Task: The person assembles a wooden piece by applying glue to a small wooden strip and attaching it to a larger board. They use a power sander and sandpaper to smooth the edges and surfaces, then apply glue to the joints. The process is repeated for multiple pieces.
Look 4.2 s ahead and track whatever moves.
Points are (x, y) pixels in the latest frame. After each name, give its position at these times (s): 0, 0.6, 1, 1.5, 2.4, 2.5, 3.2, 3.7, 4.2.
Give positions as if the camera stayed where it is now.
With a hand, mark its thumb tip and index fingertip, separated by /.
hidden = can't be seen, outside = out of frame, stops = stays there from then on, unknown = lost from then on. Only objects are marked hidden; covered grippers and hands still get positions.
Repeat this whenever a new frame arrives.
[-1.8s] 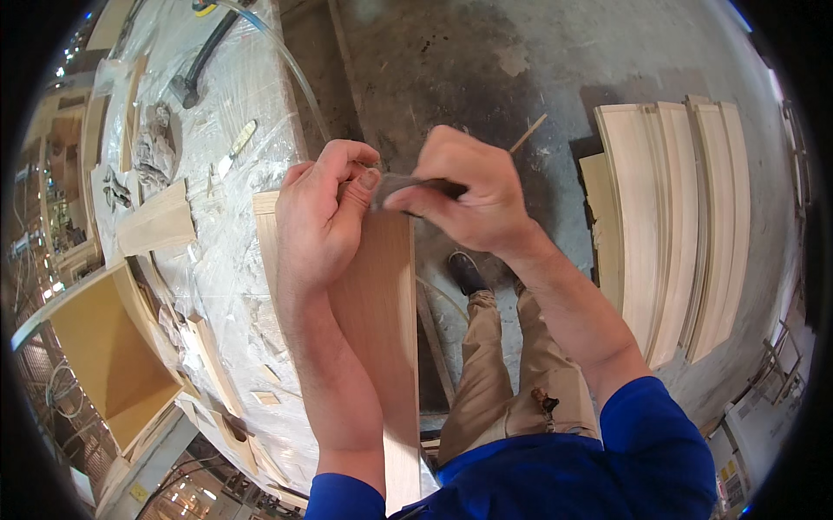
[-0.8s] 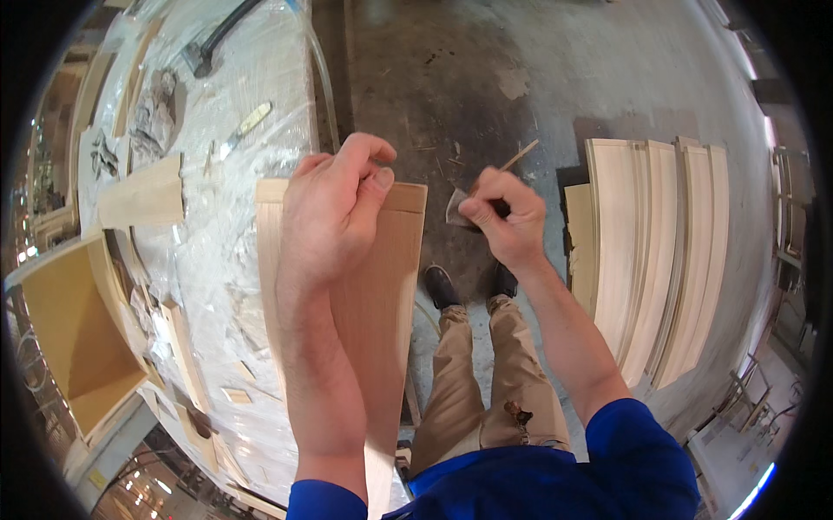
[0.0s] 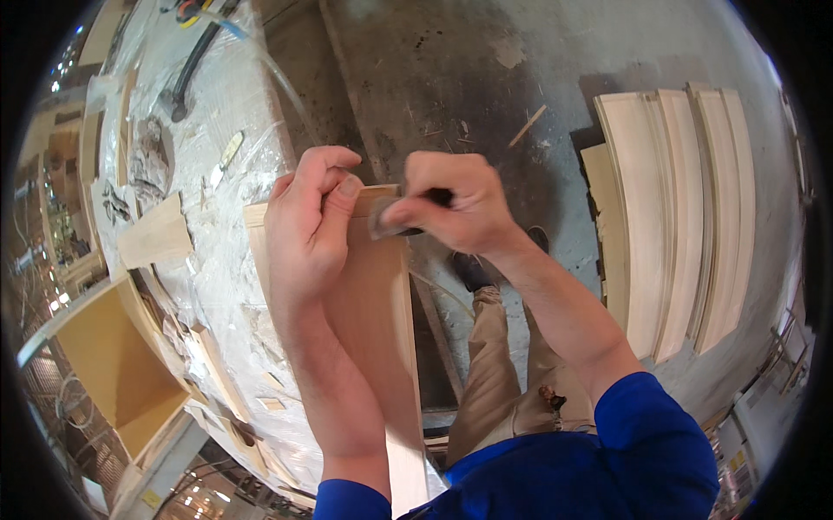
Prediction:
long light wooden board with end strip: (364, 331) (374, 333) (374, 326) (369, 329) (402, 373) (411, 392) (379, 378) (380, 367) (383, 370)
folded gray sandpaper: (384, 218) (385, 224) (387, 228) (390, 243) (455, 208) (469, 234) (438, 287) (432, 266) (413, 295)
left hand: (347, 179)/(351, 165) (339, 179)/(343, 167) (362, 186)/(360, 189) (355, 186)/(356, 192) (397, 246)/(394, 247) (395, 271)/(394, 264) (301, 292)/(305, 291) (301, 315)/(305, 316) (300, 315)/(307, 318)
right hand: (394, 213)/(429, 205) (377, 213)/(403, 220) (381, 209)/(394, 226) (382, 223)/(396, 245) (476, 213)/(468, 208) (483, 246)/(469, 221) (446, 285)/(417, 286) (448, 260)/(423, 262) (429, 279)/(399, 291)

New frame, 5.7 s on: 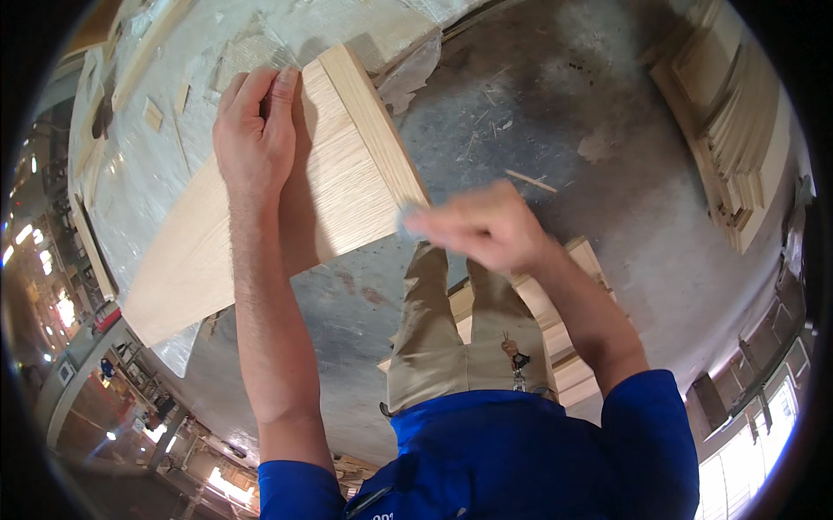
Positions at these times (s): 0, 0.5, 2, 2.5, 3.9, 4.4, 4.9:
long light wooden board with end strip: (289, 208) (285, 205) (258, 254) (255, 254) (255, 260) stops
folded gray sandpaper: (410, 218) (387, 152) (421, 241) (394, 185) (449, 131) (448, 190) (443, 184)
left hand: (292, 72)/(287, 79) (298, 72)/(289, 84) (342, 148)/(343, 155) (339, 148)/(343, 151) (428, 206)/(369, 181) (431, 206)/(368, 184) (426, 199)/(372, 186)
right hand: (432, 239)/(411, 224) (409, 167)/(383, 147) (422, 243)/(407, 217) (411, 191)/(401, 157) (454, 141)/(464, 151) (438, 162)/(429, 139) (410, 132)/(423, 137)

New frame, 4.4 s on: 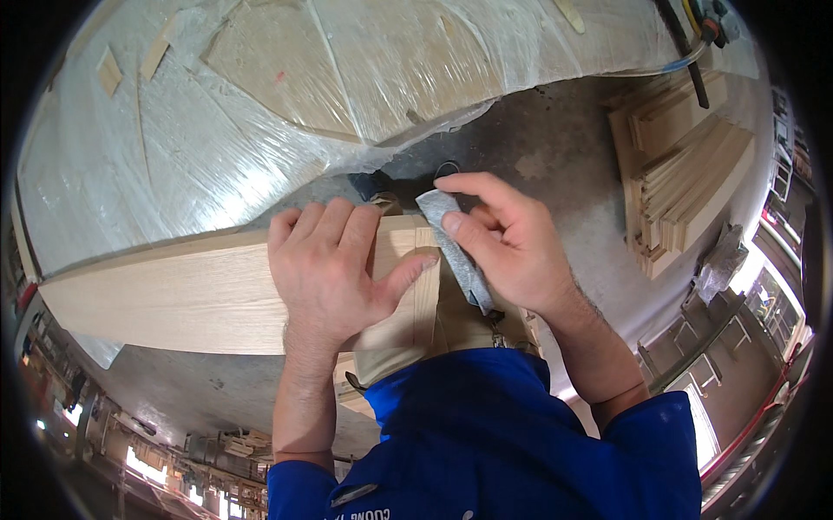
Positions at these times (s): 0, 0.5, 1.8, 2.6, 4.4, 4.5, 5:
long light wooden board with end strip: (241, 291) (239, 289) (237, 292) (202, 300) (238, 289) (238, 289) hidden
folded gray sandpaper: (456, 247) (450, 239) (511, 190) hidden (548, 275) stops
left hand: (436, 257)/(374, 220) (435, 252)/(378, 225) (418, 245)/(375, 229) (356, 244)/(342, 215) (380, 278)/(321, 249) (379, 277)/(320, 249) unknown
right hand: (453, 219)/(444, 189) (429, 178)/(437, 183) (517, 196)/(504, 146) (739, 77)/(737, 67) (508, 270)/(520, 270) stops

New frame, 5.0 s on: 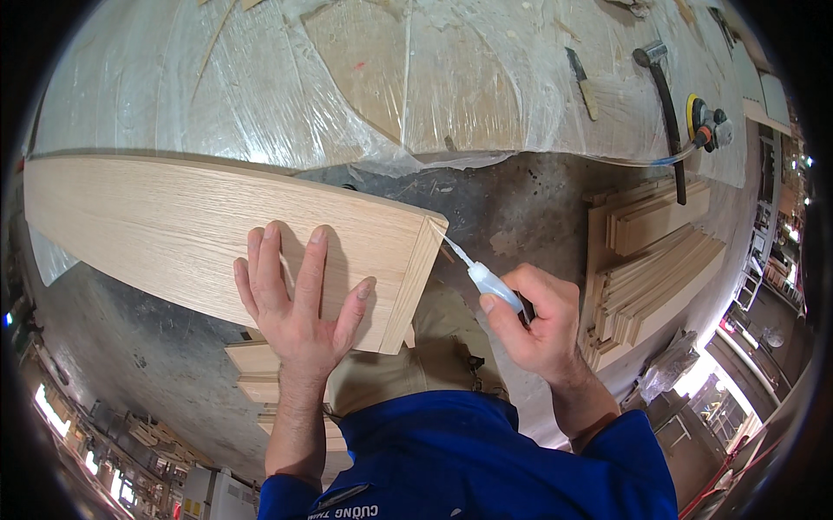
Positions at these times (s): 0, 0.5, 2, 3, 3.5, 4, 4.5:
long light wooden board with end strip: hidden hidden (225, 244) (226, 242) (227, 238) (180, 246) (130, 219)
folded gray sandpaper: (525, 308) (525, 312) (524, 311) (522, 316) (526, 314) (494, 332) (540, 328)
small white glue bottle with nozzle: (492, 285) (493, 289) (492, 287) (489, 293) (494, 291) (476, 285) (429, 283)
right hand: (489, 299)/(500, 300) (489, 301)/(500, 303) (488, 299)/(497, 300) (485, 306)/(495, 306) (490, 303)/(498, 302) (477, 301)/(464, 286) (431, 288)/(419, 278)

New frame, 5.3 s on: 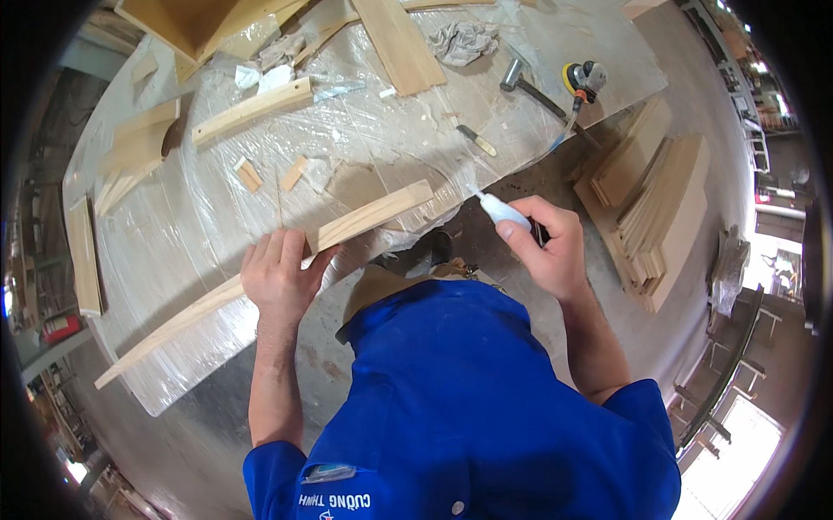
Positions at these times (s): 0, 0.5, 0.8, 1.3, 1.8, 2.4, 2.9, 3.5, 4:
long light wooden board with end strip: (260, 276) (281, 267) (286, 269) stops
folded gray sandpaper: (539, 234) (536, 241) (533, 240) (528, 248) (530, 250) (530, 250) (539, 248) (539, 247) (544, 238)
small white glue bottle with nozzle: (502, 212) (501, 229) (497, 232) (494, 238) (495, 240) (496, 240) (504, 238) (505, 237) (509, 228)
left hand: (336, 245)/(302, 241) (410, 219)/(369, 208) (411, 219)/(371, 213) (414, 224)/(372, 215) (421, 228)/(373, 212) stops
right hand: (502, 228)/(503, 216) (505, 240)/(505, 233) (502, 242)/(503, 236) (497, 248)/(500, 244) (500, 249)/(505, 246) (499, 249)/(505, 248) (507, 248)/(515, 244) (509, 247)/(514, 244) (511, 239)/(514, 235)

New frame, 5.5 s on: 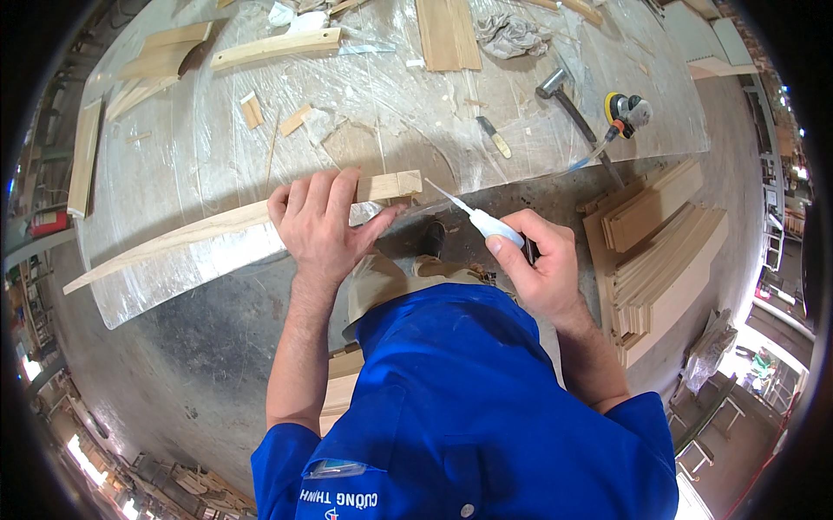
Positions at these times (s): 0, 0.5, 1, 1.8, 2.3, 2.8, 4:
long light wooden board with end strip: (245, 214) (235, 205) (232, 228) (254, 251) (258, 245) (379, 308) (297, 303)
folded gray sandpaper: (530, 248) (536, 229) (545, 270) hidden hidden hidden hidden
small white glue bottle with nozzle: (495, 229) (507, 207) (547, 196) (493, 73) hidden hidden (469, 115)
orbital power sander with yellow pad: (627, 112) (627, 112) (627, 112) (627, 112) (627, 112) (610, 110) (442, 278)
left hand: (398, 207)/(354, 176) (372, 186)/(349, 158) (359, 163)/(341, 169) (384, 223)/(370, 230) (370, 227)/(366, 228) (373, 258)/(360, 260) (372, 259)/(361, 280)
right hand: (493, 239)/(497, 233) (501, 220)/(502, 211) (538, 206)/(540, 199) (494, 79)/(503, 70) (606, 71)/(638, 73) (612, 108)/(630, 108) (461, 280)/(431, 262)

